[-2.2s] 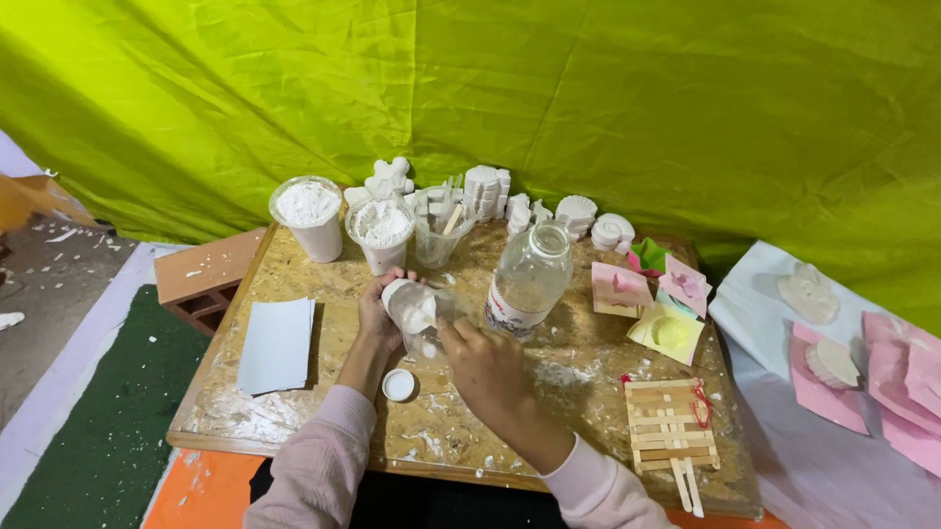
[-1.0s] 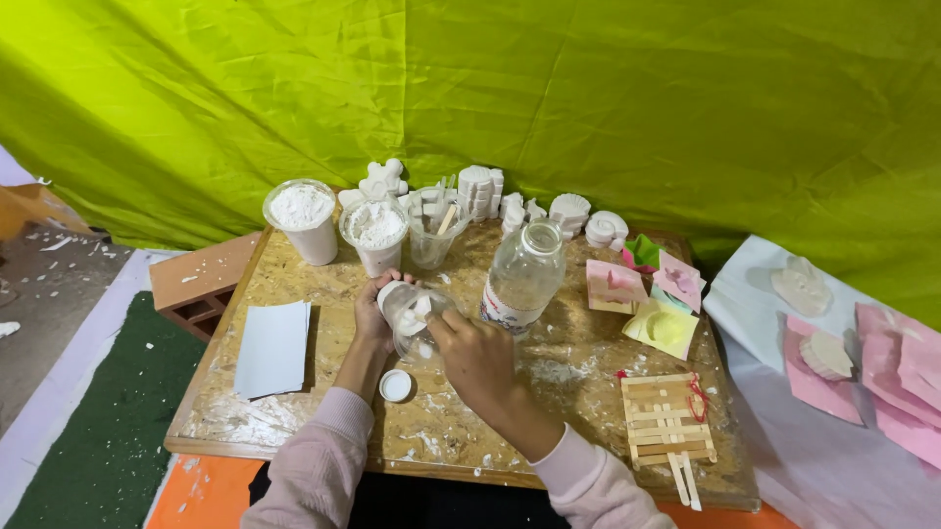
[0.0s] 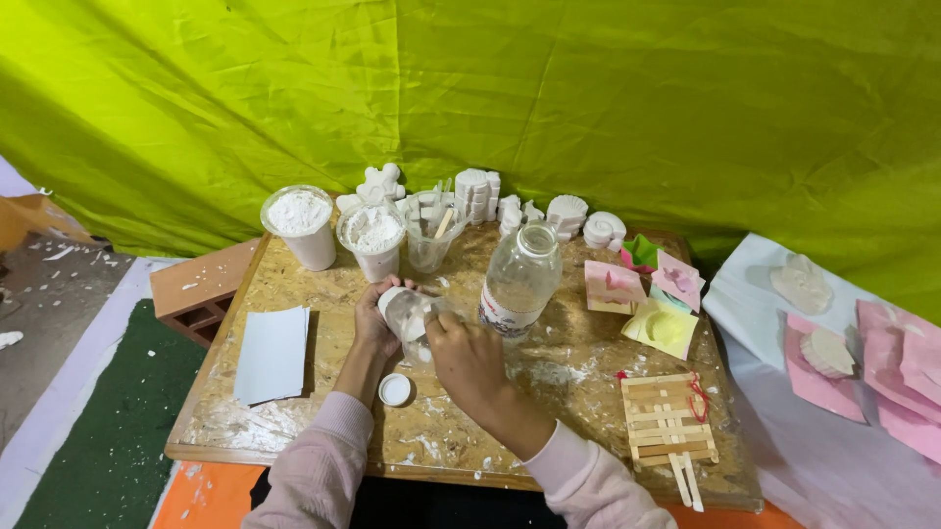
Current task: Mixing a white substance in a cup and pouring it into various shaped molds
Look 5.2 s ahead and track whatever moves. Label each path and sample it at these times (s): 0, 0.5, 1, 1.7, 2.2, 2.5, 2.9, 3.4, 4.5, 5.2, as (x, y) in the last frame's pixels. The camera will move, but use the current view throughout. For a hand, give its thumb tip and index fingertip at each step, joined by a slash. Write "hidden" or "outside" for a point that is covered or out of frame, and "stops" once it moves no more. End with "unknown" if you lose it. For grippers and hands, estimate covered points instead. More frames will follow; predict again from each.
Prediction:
right hand: (435, 325)/(430, 320) (434, 327)/(428, 320) (431, 334)/(423, 327) (430, 316)/(423, 311) (436, 333)/(426, 326) (436, 327)/(428, 321) (453, 335)/(446, 323) (437, 340)/(432, 329) (428, 325)/(423, 310) (435, 320)/(432, 313)

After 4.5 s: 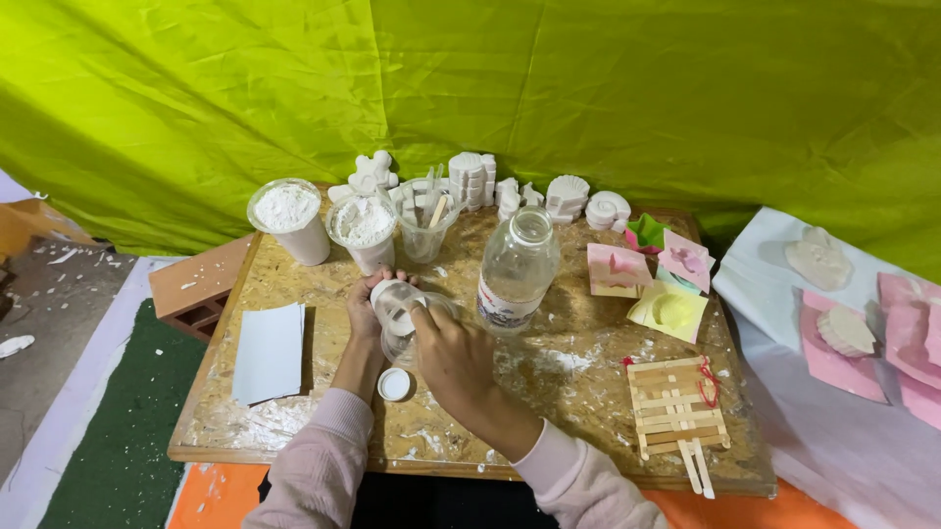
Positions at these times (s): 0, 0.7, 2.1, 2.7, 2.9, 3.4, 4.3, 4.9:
right hand: (421, 318)/(414, 303) (427, 313)/(424, 306) (425, 326)/(420, 321) (439, 309)/(431, 301) (439, 329)/(435, 321) (431, 333)/(426, 320) (425, 337)/(424, 338) (431, 334)/(431, 332)

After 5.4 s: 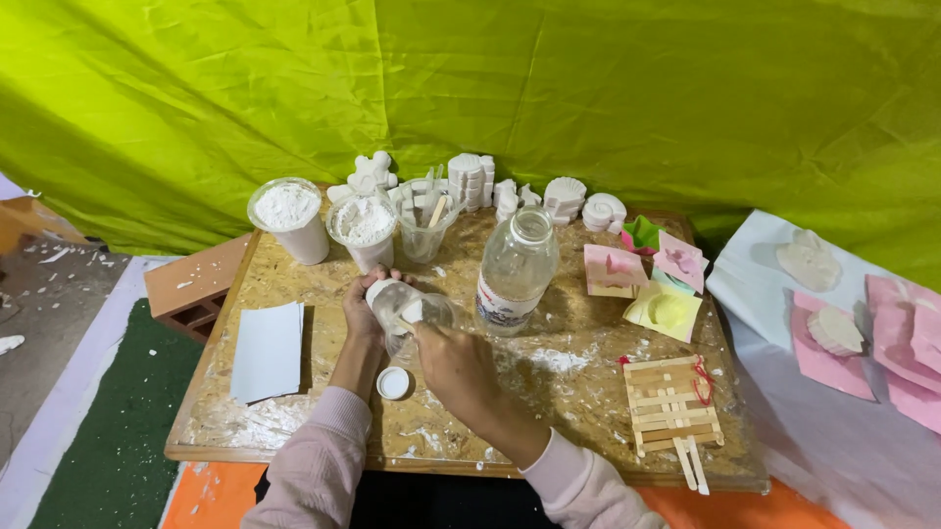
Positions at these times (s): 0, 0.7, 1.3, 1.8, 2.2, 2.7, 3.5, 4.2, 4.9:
right hand: (419, 335)/(416, 334) (433, 326)/(429, 317) (420, 343)/(417, 332) (426, 350)/(418, 339) (424, 346)/(422, 343) (425, 330)/(421, 321) (434, 332)/(421, 322) (423, 320)/(418, 312) (441, 327)/(430, 315)

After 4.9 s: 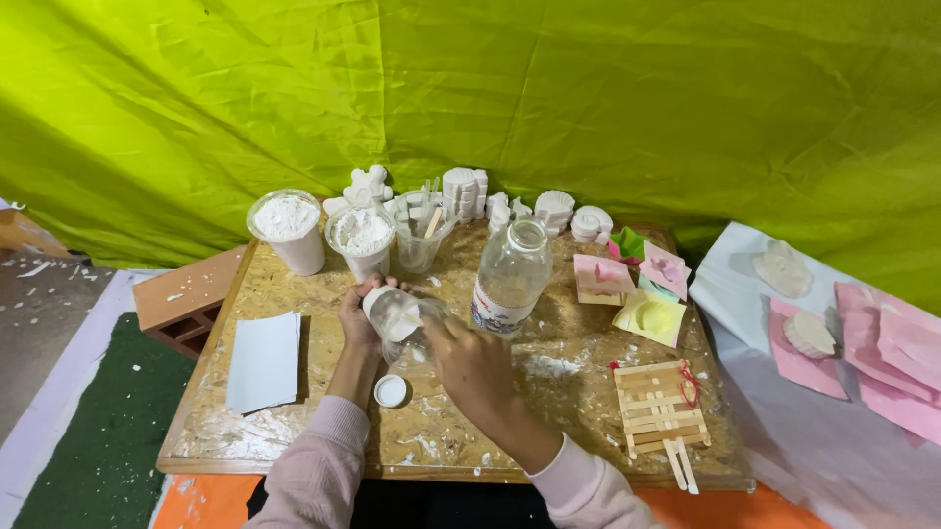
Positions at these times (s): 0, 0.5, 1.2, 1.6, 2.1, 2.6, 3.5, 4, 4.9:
clear plastic mixing cup with white paste: (400, 320) (389, 314) (417, 313) (427, 334) (441, 360) (442, 356) (446, 352) (305, 359) (303, 383)
wooden stirring stick: (415, 320) (411, 318) (432, 335) (438, 361) (447, 383) (447, 381) (450, 375) (323, 375) (320, 401)
white bottle cap: (390, 391) (390, 391) (568, 213) (524, 221) (528, 234) (512, 226) (492, 220) (452, 28) (237, 86)
clear plastic water bottle: (510, 281) (510, 281) (510, 281) (510, 281) (510, 280) (500, 277) (478, 273) (346, 141) (239, 144)
left hand: (365, 285)/(373, 284) (350, 286)/(357, 277) (376, 291)/(388, 275) (411, 298)/(437, 273) (442, 304)/(469, 270) (437, 298)/(466, 268) (417, 301)/(440, 266) (305, 334)/(309, 316) (293, 341)/(298, 333)
right hand: (436, 332)/(425, 320) (434, 371)/(432, 362) (563, 217)/(585, 196) (517, 230)/(516, 197) (530, 248)/(510, 224) (486, 238)/(516, 199) (462, 239)/(513, 209) (407, 20)/(445, 38) (220, 92)/(245, 76)

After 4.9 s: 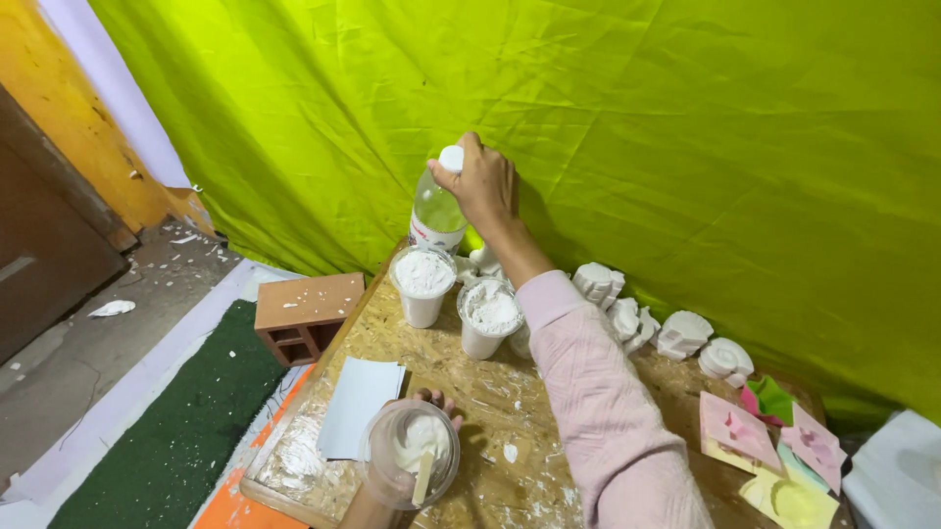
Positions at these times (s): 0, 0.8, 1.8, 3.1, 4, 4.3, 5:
clear plastic mixing cup with white paste: (410, 451) (414, 451) (502, 448) (474, 468) (467, 459) stops
wooden stirring stick: (422, 478) (425, 476) (512, 478) (491, 496) (485, 485) stops
white bottle cap: (453, 159) (430, 165) (487, 188) stops
clear plastic water bottle: (438, 210) (428, 217) (483, 243) stops
pink starfish mold: (735, 431) (735, 431) (735, 431) (747, 506) (773, 450) (759, 471) (759, 471)
pink turtle mold: (813, 445) (813, 445) (813, 445) (813, 445) (813, 445) (835, 459) outside
left hand: (412, 403)/(420, 396) (416, 401)/(424, 398) (502, 423)/(530, 406) (488, 421)/(498, 416) (469, 421)/(492, 410) (473, 420)/(493, 409) (463, 417)/(487, 410)
right hand: (436, 161)/(461, 151) (420, 180)/(435, 148) (868, 509)/(859, 494) outside (761, 474)/(767, 476) (823, 485)/(841, 464) (926, 486)/(907, 480)

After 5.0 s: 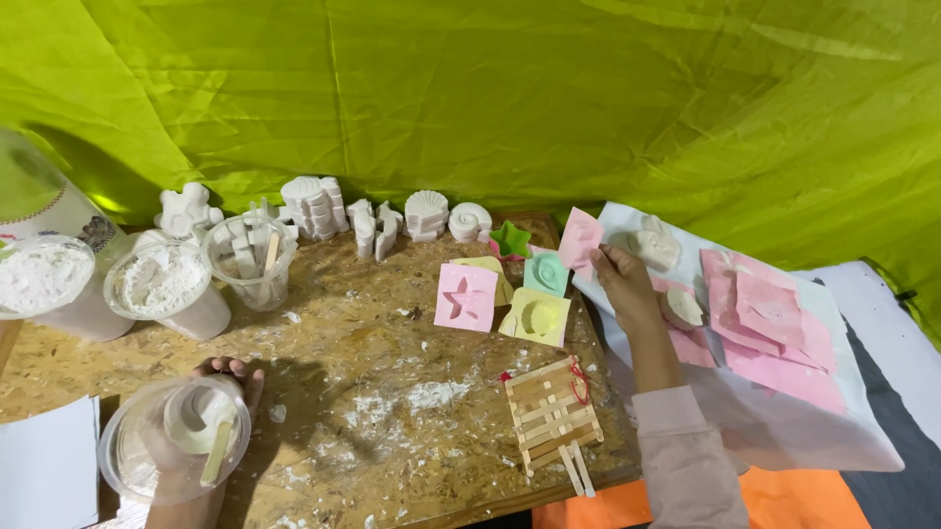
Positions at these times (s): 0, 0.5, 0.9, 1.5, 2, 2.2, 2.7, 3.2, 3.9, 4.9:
clear plastic mixing cup with white paste: (178, 438) (178, 436) (190, 432) (174, 425) (233, 379) (224, 388) (217, 397) (213, 400) (222, 389) (260, 380)
wooden stirring stick: (216, 451) (216, 451) (226, 446) (212, 437) (261, 393) (252, 402) (246, 413) (245, 415) (251, 405) (284, 397)
pink turtle mold: (581, 241) (512, 263) (505, 271) (505, 271) (505, 271) (505, 271) (505, 271) (505, 271) (504, 238) (292, 406)
mint green spiral shell mold: (545, 272) (555, 277) (560, 281) (484, 270) (362, 360) (439, 282) (539, 207) (545, 239) (533, 251) (533, 251)
left hand: (167, 395)/(195, 375) (170, 395)/(204, 367) (182, 390)/(212, 363) (180, 480)/(175, 395) (171, 484)/(170, 422) (182, 468)/(182, 415) (133, 449)/(143, 404) (151, 418)/(164, 385) (171, 412)/(185, 389) (212, 357)/(227, 347)
right hand: (594, 255)/(586, 257) (544, 264)/(545, 257) (571, 260)/(578, 259) (535, 254)/(539, 255) (425, 348)/(429, 351) (497, 288)/(502, 293) (571, 218)/(578, 223) (555, 245)/(570, 242) (544, 231)/(551, 221) (354, 424)/(356, 397)

